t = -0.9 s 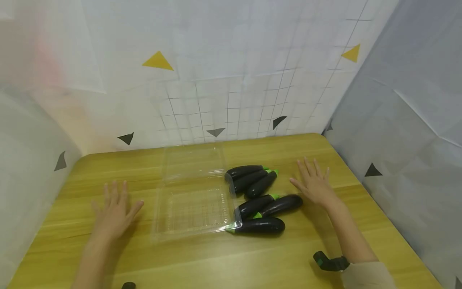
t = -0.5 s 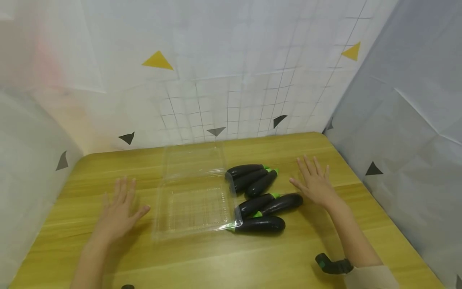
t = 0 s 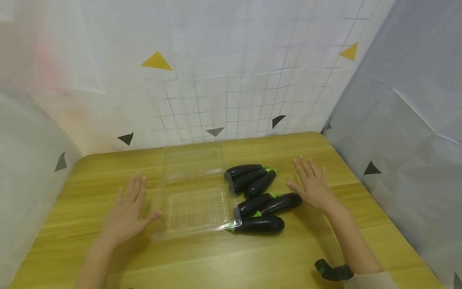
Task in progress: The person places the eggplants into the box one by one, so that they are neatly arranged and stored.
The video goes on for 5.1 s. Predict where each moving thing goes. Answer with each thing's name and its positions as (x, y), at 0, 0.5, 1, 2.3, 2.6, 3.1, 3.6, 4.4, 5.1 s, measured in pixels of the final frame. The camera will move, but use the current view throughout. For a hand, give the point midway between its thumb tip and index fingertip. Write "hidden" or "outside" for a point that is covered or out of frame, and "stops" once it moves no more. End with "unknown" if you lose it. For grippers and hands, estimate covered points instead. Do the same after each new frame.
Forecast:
dark purple eggplant with green stem: (258, 225) (258, 225) (258, 225) (258, 225) (258, 225) (258, 225) (258, 224) (261, 227) (263, 214)
left hand: (158, 196) (169, 203) (171, 210) stops
right hand: (296, 170) (291, 173) (284, 176) (277, 194) (273, 202) (267, 217) (268, 225) (273, 229) (277, 217)

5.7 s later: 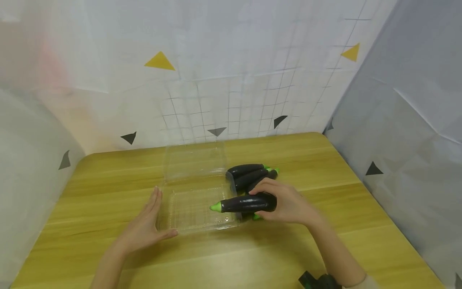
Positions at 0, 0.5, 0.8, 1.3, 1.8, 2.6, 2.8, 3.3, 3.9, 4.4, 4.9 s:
dark purple eggplant with green stem: (245, 204) (230, 200) (221, 203) (198, 215) (200, 219) stops
right hand: (258, 207) (243, 202) (236, 204) (212, 215) (209, 216) (214, 207) (218, 206) (231, 207) (253, 203) (264, 200) (273, 201)

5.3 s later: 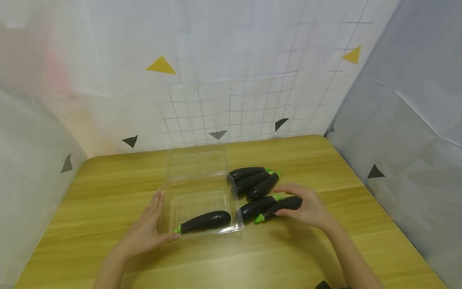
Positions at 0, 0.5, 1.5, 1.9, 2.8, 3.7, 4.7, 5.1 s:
dark purple eggplant with green stem: (282, 206) (282, 206) (282, 206) (282, 206) (282, 209) (274, 197) (251, 189) (241, 188)
right hand: (281, 204) (284, 204) (288, 203) (289, 207) (295, 209) (287, 199) (263, 191) (254, 190)

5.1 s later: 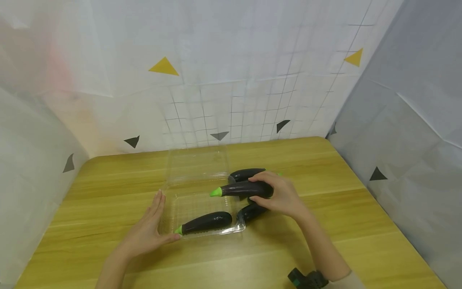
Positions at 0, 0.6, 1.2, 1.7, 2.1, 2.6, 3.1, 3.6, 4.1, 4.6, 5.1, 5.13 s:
dark purple eggplant with green stem: (243, 189) (228, 192) (212, 197) (203, 204) (204, 204) (204, 209) stops
right hand: (255, 191) (240, 194) (224, 199) (215, 204) (215, 204) (214, 205) (215, 202) (227, 201) (238, 202) (248, 200) (261, 199) (262, 199)

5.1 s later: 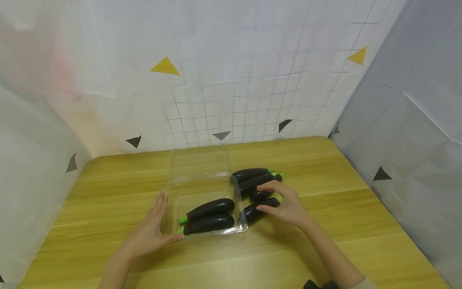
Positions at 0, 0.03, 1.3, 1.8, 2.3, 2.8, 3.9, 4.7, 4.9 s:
dark purple eggplant with green stem: (260, 209) (260, 209) (260, 209) (260, 209) (262, 207) (265, 210) (267, 194) (249, 188) (245, 188)
right hand: (263, 200) (264, 200) (269, 199) (269, 200) (266, 208) (269, 212) (272, 196) (253, 190) (249, 190)

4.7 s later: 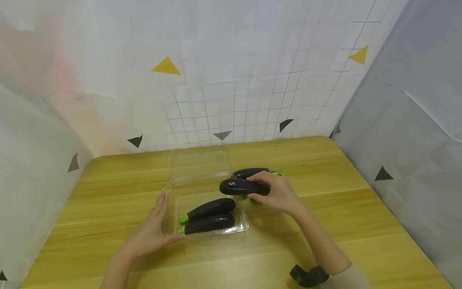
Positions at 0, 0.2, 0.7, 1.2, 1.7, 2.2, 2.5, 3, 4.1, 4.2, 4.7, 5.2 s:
dark purple eggplant with green stem: (249, 187) (245, 188) (231, 189) (219, 192) (211, 193) (206, 198) stops
right hand: (254, 190) (250, 189) (237, 191) (224, 193) (214, 193) (208, 196) (209, 197) (210, 193) (238, 194) (243, 193) (264, 188) (271, 187)

